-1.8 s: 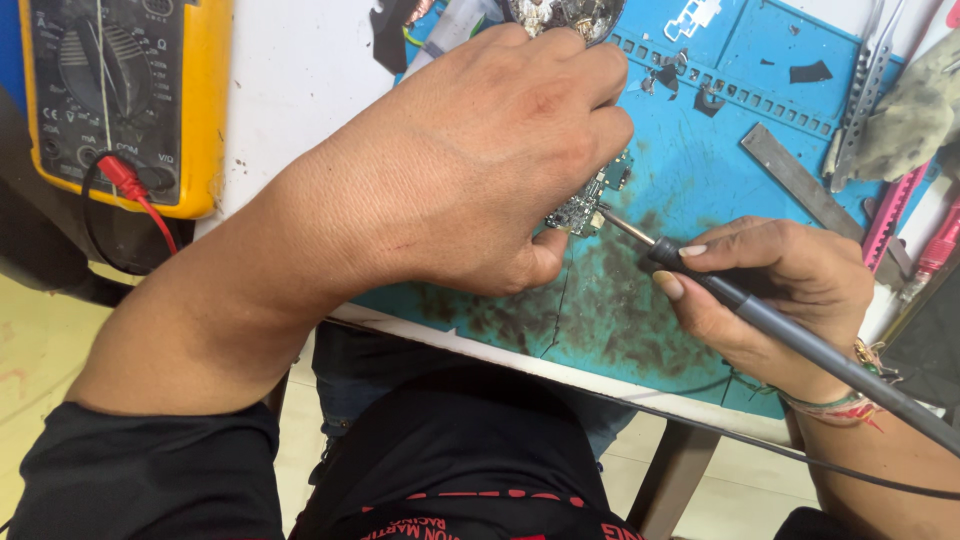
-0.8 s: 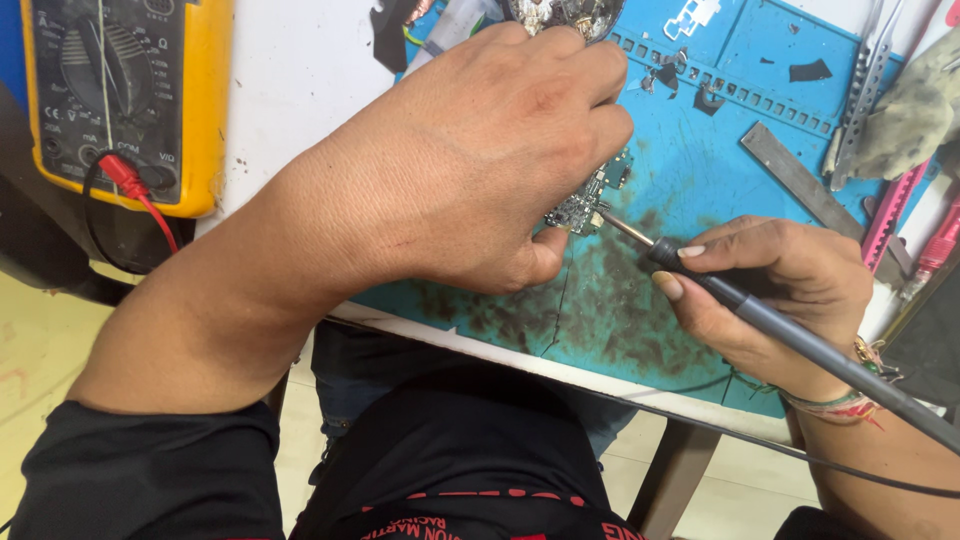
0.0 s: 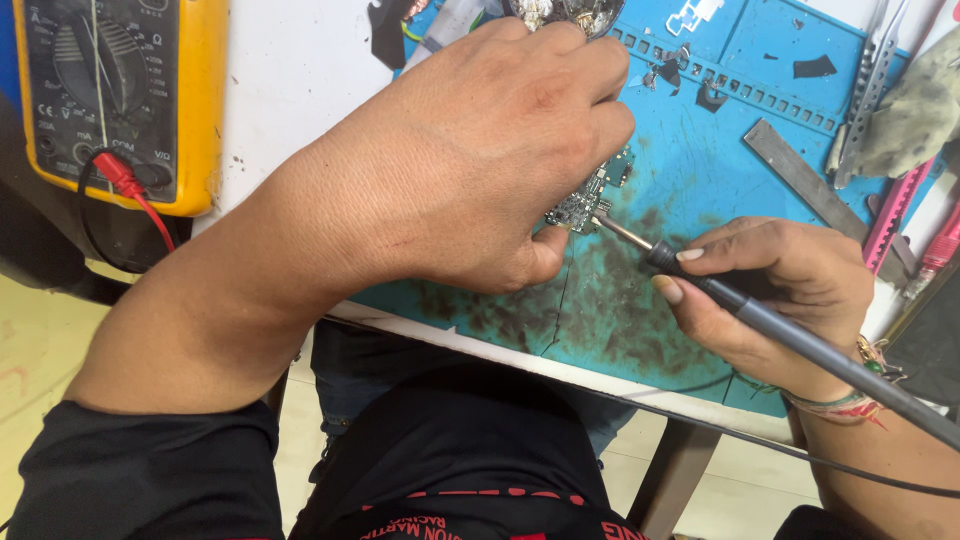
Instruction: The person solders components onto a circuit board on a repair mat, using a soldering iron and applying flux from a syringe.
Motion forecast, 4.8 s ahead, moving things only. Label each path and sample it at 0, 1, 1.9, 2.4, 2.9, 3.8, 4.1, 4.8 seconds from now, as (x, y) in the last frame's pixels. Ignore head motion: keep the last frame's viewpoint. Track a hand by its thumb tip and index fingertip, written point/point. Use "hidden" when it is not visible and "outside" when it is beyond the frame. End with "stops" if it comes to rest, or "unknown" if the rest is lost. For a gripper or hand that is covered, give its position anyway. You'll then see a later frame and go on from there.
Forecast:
grey soldering iron: (765, 320) (765, 321) (760, 325) (758, 328) (756, 328) (762, 327) (806, 315) (813, 318)
right hand: (671, 280)/(696, 264) (671, 281)/(697, 265) (668, 285)/(692, 268) (663, 287)/(691, 270) (662, 289)/(686, 271) (674, 289)/(698, 269) (730, 267)/(757, 249) (732, 262)/(762, 246)

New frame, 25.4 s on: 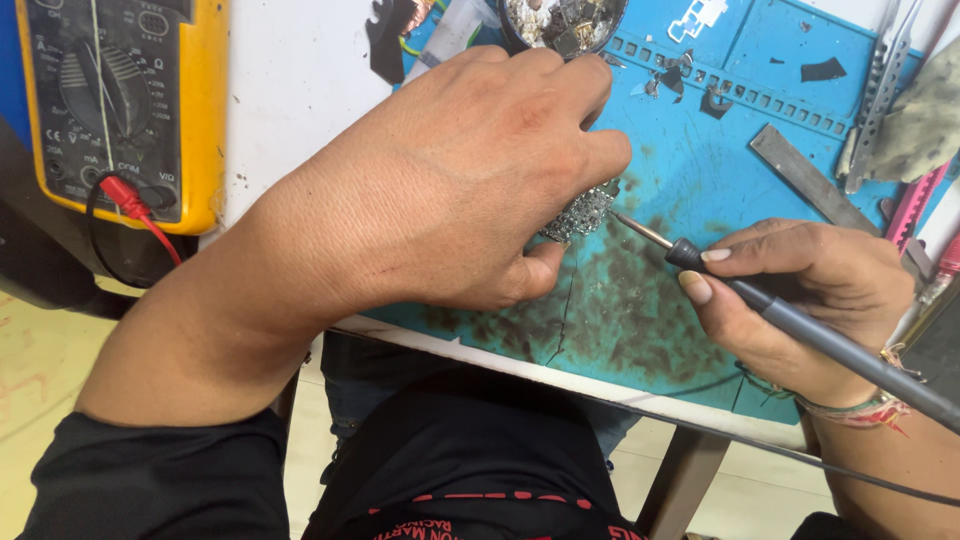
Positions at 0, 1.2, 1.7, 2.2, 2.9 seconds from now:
grey soldering iron: (780, 315) (762, 321) (766, 323) (760, 325) (757, 325)
right hand: (699, 278)/(723, 260) (680, 285)/(703, 270) (681, 289)/(706, 274) (675, 291)/(700, 274) (672, 295)/(696, 275)

